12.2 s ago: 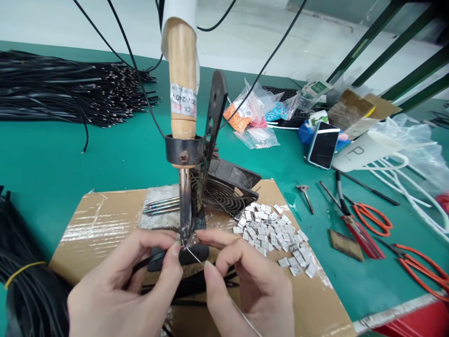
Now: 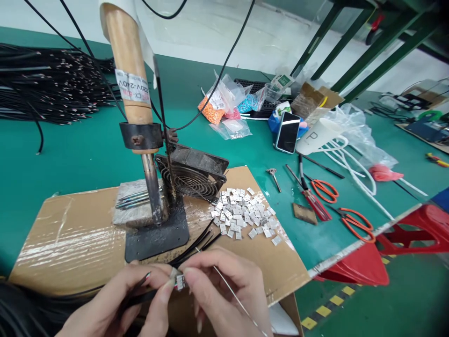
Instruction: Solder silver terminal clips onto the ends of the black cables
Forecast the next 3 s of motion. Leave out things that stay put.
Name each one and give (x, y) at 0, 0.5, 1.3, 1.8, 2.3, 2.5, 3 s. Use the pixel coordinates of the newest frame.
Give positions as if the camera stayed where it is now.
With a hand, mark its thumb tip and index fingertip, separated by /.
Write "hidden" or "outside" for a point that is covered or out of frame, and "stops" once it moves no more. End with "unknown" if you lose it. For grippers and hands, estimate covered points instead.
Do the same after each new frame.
solder wire: (233, 293) (194, 258) (179, 243) (180, 243) (179, 243) (193, 259) (193, 263)
silver terminal clip: (180, 282) (174, 257) (165, 226) stops
right hand: (188, 269)/(183, 269) (205, 246)/(204, 273) (183, 244)/(182, 258) (184, 244)/(182, 256) (182, 239)/(181, 253) (182, 237)/(179, 254) (180, 237)/(175, 252)

